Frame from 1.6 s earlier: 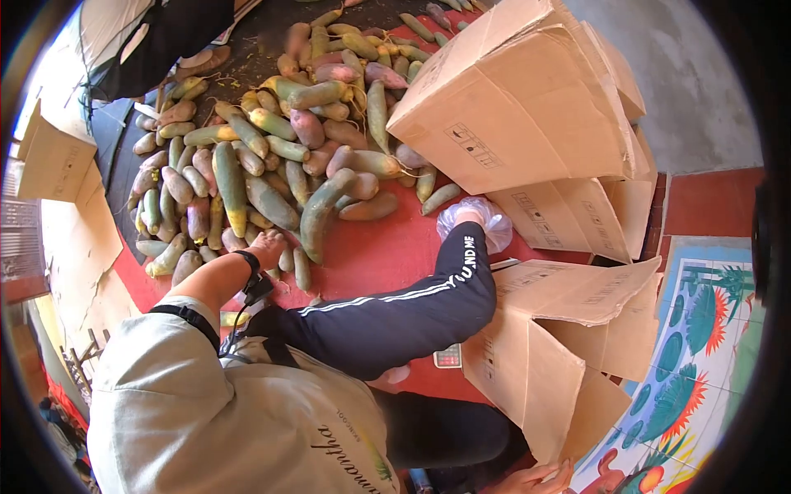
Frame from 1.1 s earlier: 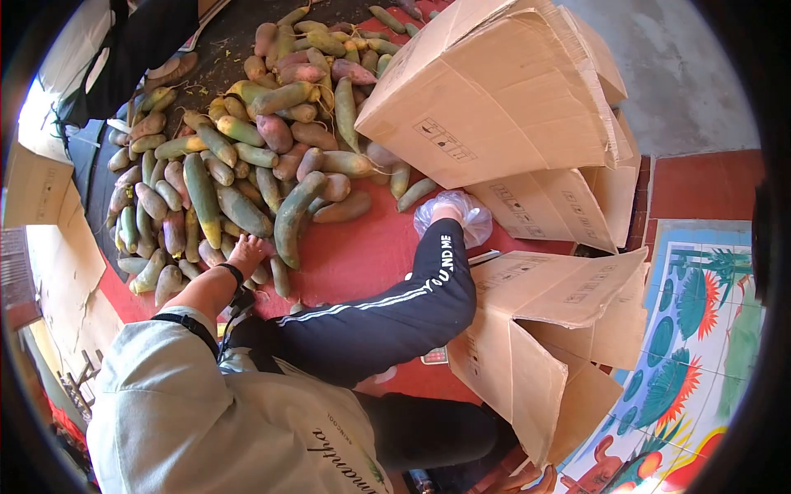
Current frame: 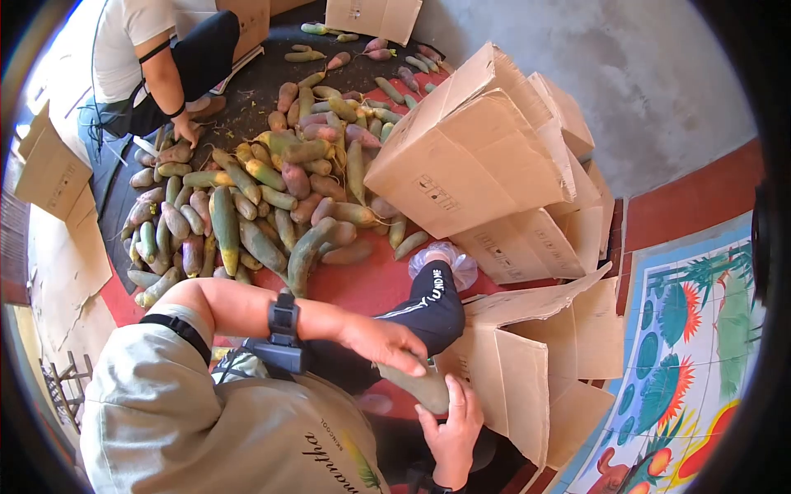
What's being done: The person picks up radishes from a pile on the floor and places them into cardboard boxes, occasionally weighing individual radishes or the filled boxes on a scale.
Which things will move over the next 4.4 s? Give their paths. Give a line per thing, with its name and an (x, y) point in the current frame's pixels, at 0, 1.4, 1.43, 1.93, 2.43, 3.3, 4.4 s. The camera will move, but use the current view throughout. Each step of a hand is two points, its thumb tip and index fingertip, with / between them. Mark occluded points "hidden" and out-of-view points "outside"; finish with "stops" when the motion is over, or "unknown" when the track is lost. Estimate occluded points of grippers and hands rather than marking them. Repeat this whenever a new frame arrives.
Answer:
long curved green radish: (305, 253) (305, 253) (305, 253) (305, 253) (305, 253) (324, 266) (447, 395)
short grey-green radish: (418, 383) (313, 238) (317, 235) hidden hidden hidden hidden
left hand: (420, 371)/(416, 372) (298, 263)/(294, 245) (302, 261)/(298, 240) (329, 238)/(339, 224) (318, 240)/(320, 226) (333, 248)/(325, 224) (464, 331)/(463, 328)
right hand: (423, 407)/(456, 379) (558, 422)/(556, 418) (558, 422)/(555, 418) (558, 421)/(555, 416) (559, 419)/(555, 416) (558, 423)/(559, 419) (492, 443)/(511, 438)

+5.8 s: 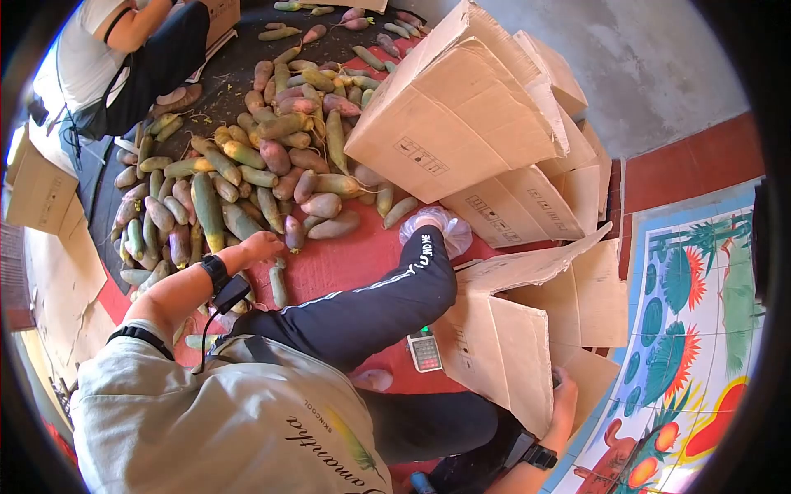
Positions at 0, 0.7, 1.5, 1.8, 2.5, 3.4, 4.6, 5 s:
left hand: (283, 245)/(282, 251) (284, 245)/(284, 248) (293, 248)/(293, 251) (294, 249)/(293, 253) (295, 253)/(295, 257) (294, 257)/(292, 261) (290, 257)/(289, 261) (261, 268)/(267, 265)
right hand: (542, 381)/(554, 369) (579, 370)/(582, 366) (538, 435)/(541, 433) (526, 431)/(535, 430) (501, 412)/(510, 409) (507, 410)/(515, 407) stops

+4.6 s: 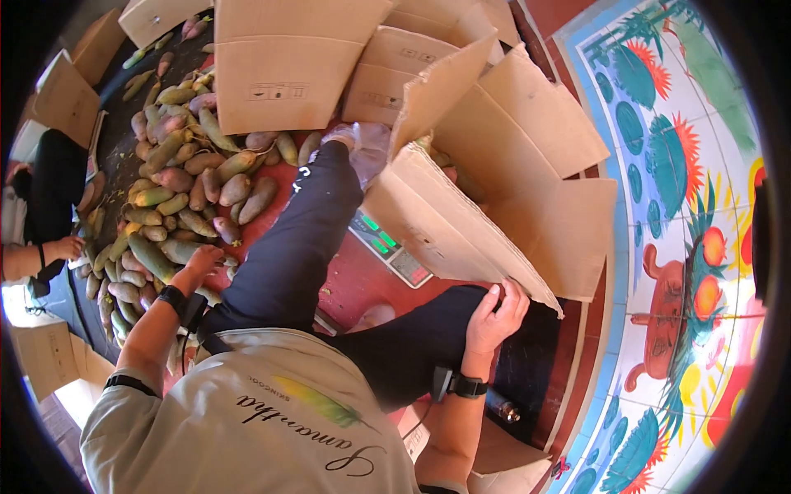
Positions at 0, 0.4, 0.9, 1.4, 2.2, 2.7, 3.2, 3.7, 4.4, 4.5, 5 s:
open cardboard box with yellowish radishes: (497, 459) (497, 459) (497, 459) (497, 459) (497, 459) (497, 459) (497, 459) (497, 459) (497, 459) (497, 459) (478, 482)
left hand: (222, 251)/(225, 255) (212, 277)/(217, 271) (211, 281)/(210, 273) (244, 177)/(250, 178) (351, 122)/(349, 97) (365, 112)/(360, 88) (365, 122)/(366, 102) (367, 126)/(368, 107) (363, 124)/(366, 109) (364, 124)/(366, 107) (355, 117)/(357, 104)
right hand: (499, 289)/(506, 281) (499, 288)/(506, 279) (498, 286)/(505, 280) (501, 295)/(508, 288) (512, 319)/(528, 318) (509, 313)/(523, 314) (515, 314)/(526, 314) (518, 317)/(530, 317) (500, 392)/(501, 394) (483, 404)/(484, 406) (458, 417)/(460, 418)

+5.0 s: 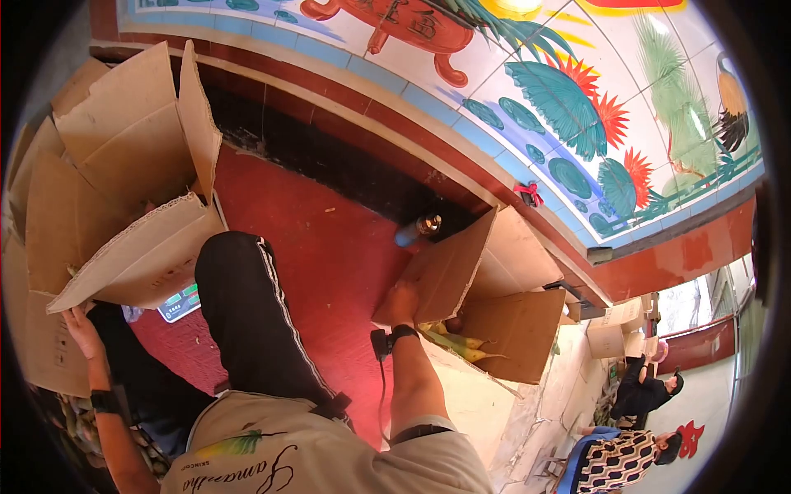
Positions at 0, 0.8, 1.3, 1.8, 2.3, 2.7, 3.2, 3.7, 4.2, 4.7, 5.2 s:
open cardboard box with yellowish radishes: (472, 311) (461, 315) (464, 353) (461, 364) (464, 356) (465, 351) (468, 352) (468, 351) (465, 354) (465, 379) (482, 411)
right hand: (394, 289)/(397, 287) (397, 301)/(399, 294) (409, 386)/(412, 388) (384, 347)/(386, 350) (382, 311)/(386, 309) (381, 308)/(385, 312) (385, 309)/(388, 312) (388, 310)/(391, 311) (389, 317)/(391, 320) (395, 382)/(399, 383) (408, 391)/(413, 386)

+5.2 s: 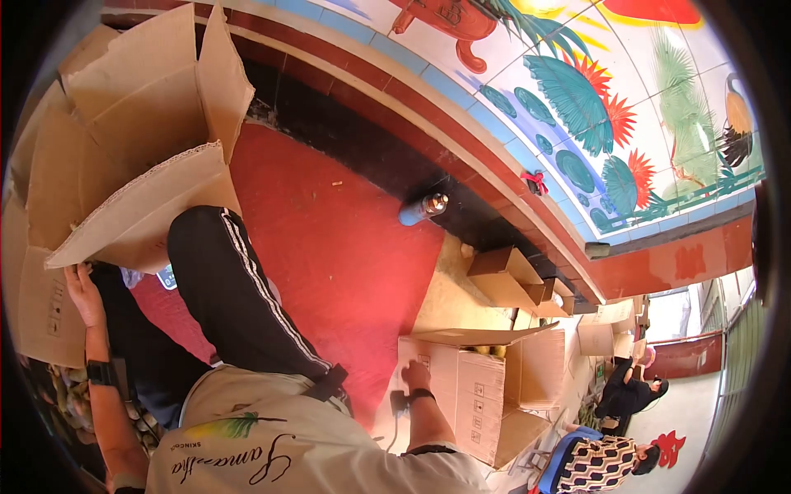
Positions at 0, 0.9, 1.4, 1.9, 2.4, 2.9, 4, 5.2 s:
open cardboard box with green and pink radishes: (134, 161) (134, 161) (134, 161) (134, 161) (134, 161) (133, 150) (274, 169) (402, 261)
open cardboard box with yellowish radishes: (480, 389) (484, 382) (481, 408) (505, 418) stops
left hand: (78, 263)/(75, 253) (79, 265)/(73, 256) (80, 264)/(76, 253) (81, 264)/(76, 251) (28, 255)/(39, 239) (35, 179)/(45, 189) (130, 122)/(130, 145) (90, 252)/(91, 248)
right hand: (405, 368)/(410, 363) (418, 346)/(421, 345) (411, 419)/(413, 420) (380, 327)/(383, 321) (295, 92)/(282, 103) (219, 75)/(243, 82) (434, 197)/(437, 212) (495, 207)/(498, 205)

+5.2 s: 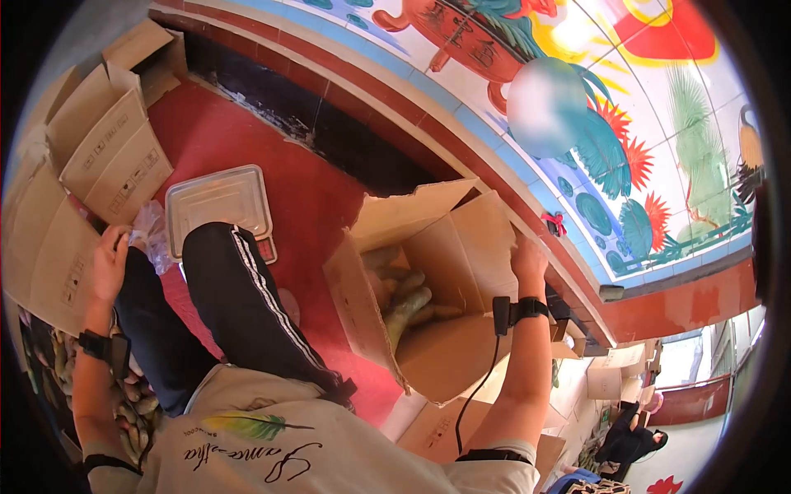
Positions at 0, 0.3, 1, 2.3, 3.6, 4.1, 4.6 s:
open cardboard box with green and pink radishes: (420, 290) (391, 293) (433, 292) (480, 325) hidden hidden hidden
empty cardboard box: (47, 247) (47, 247) (47, 247) (47, 247) (16, 266) hidden hidden
left hand: (125, 236)/(126, 233) (119, 252)/(114, 236) (121, 259)/(114, 240) (126, 266)/(111, 245) unknown
right hand: (513, 246)/(516, 244) (384, 144)/(391, 142) (321, 244)/(325, 243) (396, 356)/(399, 352) (272, 193)/(277, 189) (261, 195)/(266, 194) (267, 195)/(271, 193)

